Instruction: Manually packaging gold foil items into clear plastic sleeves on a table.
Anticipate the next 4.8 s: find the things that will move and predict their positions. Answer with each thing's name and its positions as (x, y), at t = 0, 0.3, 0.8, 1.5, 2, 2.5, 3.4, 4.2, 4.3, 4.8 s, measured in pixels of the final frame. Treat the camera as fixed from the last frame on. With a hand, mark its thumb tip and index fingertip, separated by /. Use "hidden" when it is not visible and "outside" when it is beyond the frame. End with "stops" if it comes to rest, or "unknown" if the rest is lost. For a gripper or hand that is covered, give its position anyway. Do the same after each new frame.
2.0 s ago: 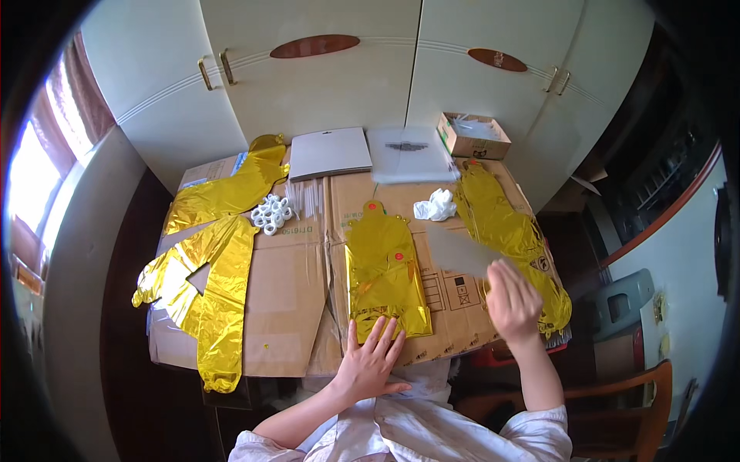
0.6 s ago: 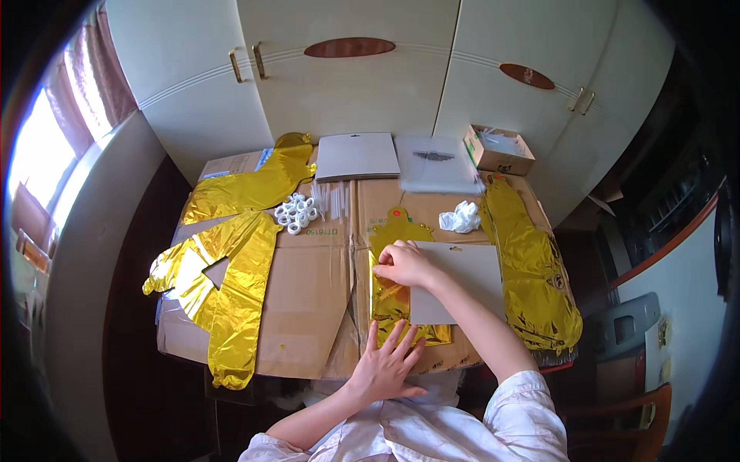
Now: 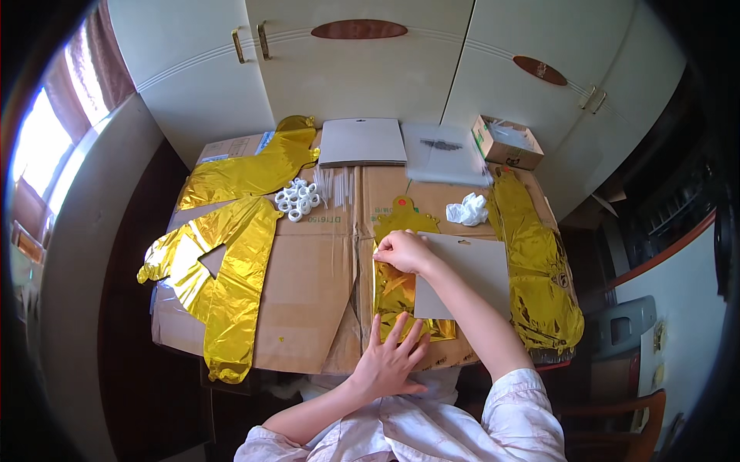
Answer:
gold foil balloon: (400, 277) (400, 280) (399, 283) (422, 282) stops
grey backing card with hang hole: (465, 275) (465, 275) (465, 275) (465, 275) (465, 275) (465, 275) (465, 275) (465, 275) (465, 275) (472, 260)
right hand: (372, 257)/(380, 259) (373, 258)/(380, 258) (379, 267)/(382, 261) (400, 312)/(376, 302) (398, 306)/(378, 293) (395, 287)/(372, 277) (380, 263)/(363, 250) (410, 274)/(397, 232) (446, 300)/(429, 256) (462, 288)/(454, 267)

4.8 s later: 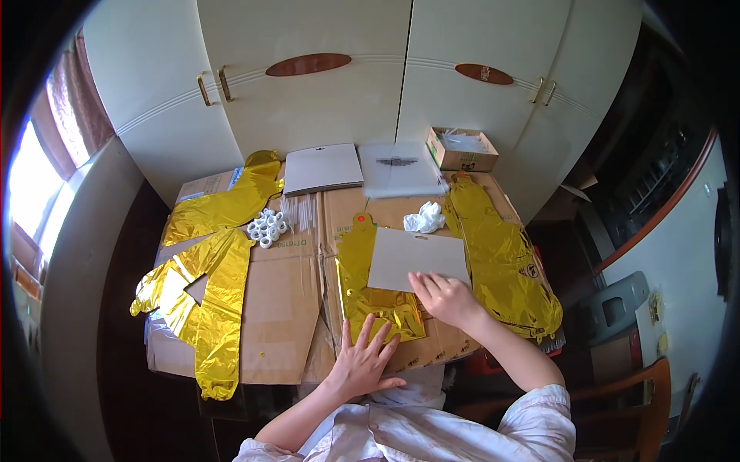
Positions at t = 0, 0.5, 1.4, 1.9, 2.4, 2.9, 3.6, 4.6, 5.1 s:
gold foil balloon: (363, 284) (363, 284) (363, 284) (363, 284) (363, 284) (371, 244) (370, 293) (376, 293) (393, 293)
grey backing card with hang hole: (419, 261) (391, 358) (381, 310) (383, 303) (376, 305) stops
left hand: (407, 380)/(395, 335) (342, 384)/(368, 375) (341, 337)/(366, 325) (336, 330)/(362, 317) (385, 345)/(384, 312) (389, 346)/(387, 313) (388, 347)/(386, 317) (378, 342)/(366, 330) (388, 298)/(388, 271)
right hand: (425, 291)/(414, 272) (400, 410)/(389, 393) (386, 367)/(381, 348) (383, 349)/(381, 322) (406, 299)/(401, 289) (385, 248)/(401, 225) (405, 299)/(394, 294) (398, 321)/(388, 309) (397, 322)/(390, 311)

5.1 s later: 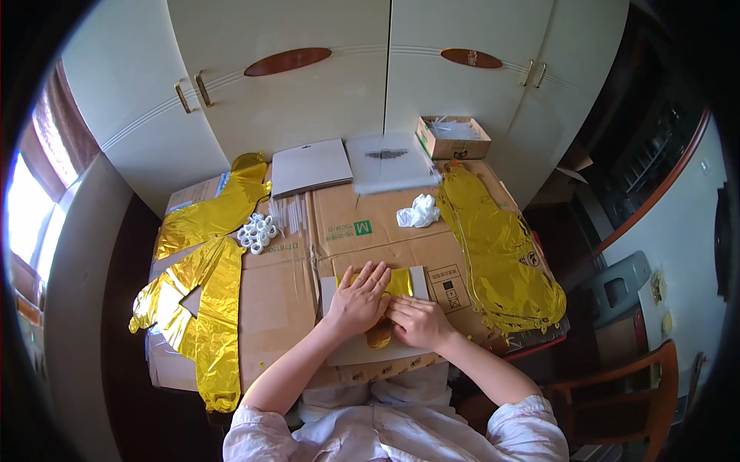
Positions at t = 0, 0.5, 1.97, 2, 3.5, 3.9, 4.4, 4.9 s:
gold foil balloon: (391, 293) (383, 318) (383, 318) (383, 318) (383, 318) (383, 318) (379, 313) (378, 313)
grey backing card with hang hole: (368, 335) (368, 335) (368, 335) (368, 335) (527, 272) (489, 274) stops
left hand: (387, 297)/(385, 269) (385, 299)/(386, 270) (394, 284)/(404, 257) (394, 285)/(405, 258) (400, 293)/(414, 268) unknown
right hand: (397, 321)/(390, 310) (392, 292)/(392, 268) (398, 296)/(404, 267) (399, 296)/(405, 267) (548, 321)/(544, 314) (513, 318)/(504, 304) (393, 347)/(387, 337) (396, 341)/(393, 323)

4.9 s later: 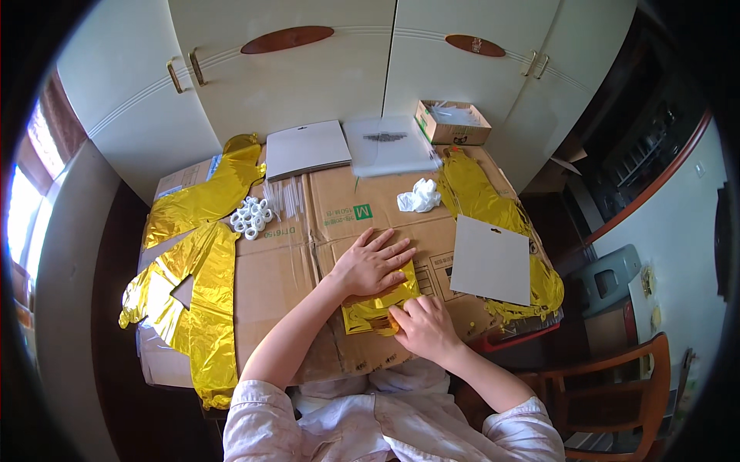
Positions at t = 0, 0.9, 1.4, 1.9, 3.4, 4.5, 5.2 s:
right hand: (397, 328)/(395, 310) (382, 300)/(383, 289) (384, 294)/(396, 279) (383, 308)/(394, 304) (375, 330)/(375, 306) (354, 335)/(358, 303) (365, 337)/(375, 309)

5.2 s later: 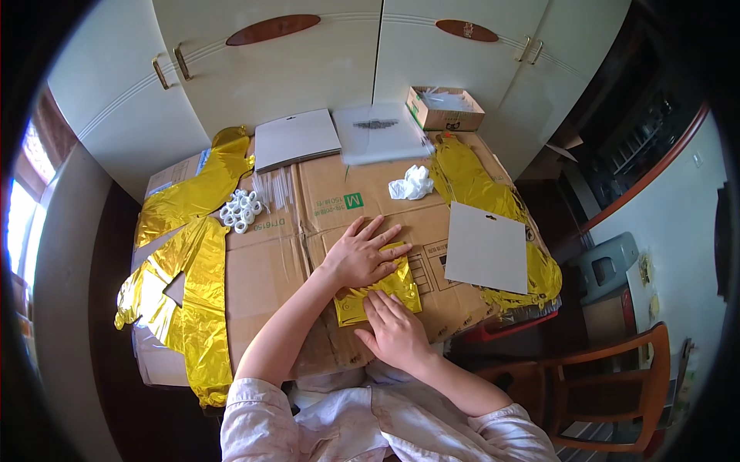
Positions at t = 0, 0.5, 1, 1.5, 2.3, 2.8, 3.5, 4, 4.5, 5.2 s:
gold foil balloon: (377, 289) (379, 289) (375, 283) (388, 290) (379, 283) (376, 298) (380, 349) (371, 313) stops
left hand: (396, 266)/(411, 244) (393, 265)/(405, 240) (383, 289)/(400, 268) (383, 294)/(391, 275) (377, 313)/(368, 265) (371, 343)/(362, 283) (350, 379)/(360, 354) (335, 305)/(339, 298) (330, 307)/(332, 305) (332, 306)/(333, 302)
right hand: (359, 329)/(369, 300) (367, 326)/(379, 302) (385, 329)/(385, 308) (392, 277)/(395, 248) (391, 267)/(396, 250) (396, 276)/(400, 260) (418, 356)/(406, 350) (406, 306)/(394, 300) (415, 291)/(400, 293) (410, 293)/(402, 290)

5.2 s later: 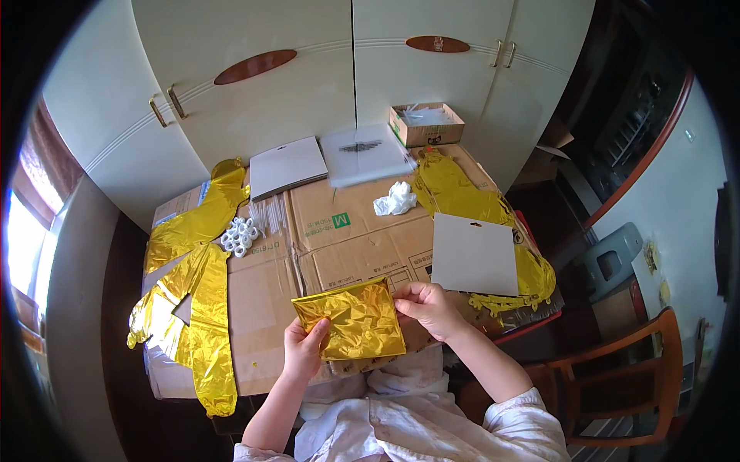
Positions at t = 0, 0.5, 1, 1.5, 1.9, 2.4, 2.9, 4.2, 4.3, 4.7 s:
gold foil balloon: (353, 320) (352, 322) (351, 320) (356, 324) (364, 312) (364, 289) (373, 288) stops
left hand: (325, 318)/(325, 315) (323, 324)/(323, 320) (326, 327)/(327, 317) (329, 329)/(330, 320) (342, 309)/(343, 303) (339, 297)/(314, 263) (384, 299)/(362, 266) (390, 310)/(354, 266) (390, 310)/(353, 267) (383, 330)/(353, 270)
right hand: (395, 302)/(388, 300) (390, 301)/(390, 303) (388, 298)/(388, 295) (390, 298)/(389, 304) (386, 273)/(384, 273) (389, 252)/(393, 238) (389, 258)/(394, 247) (399, 313)/(383, 262) (404, 315)/(383, 264) (416, 317)/(383, 264)

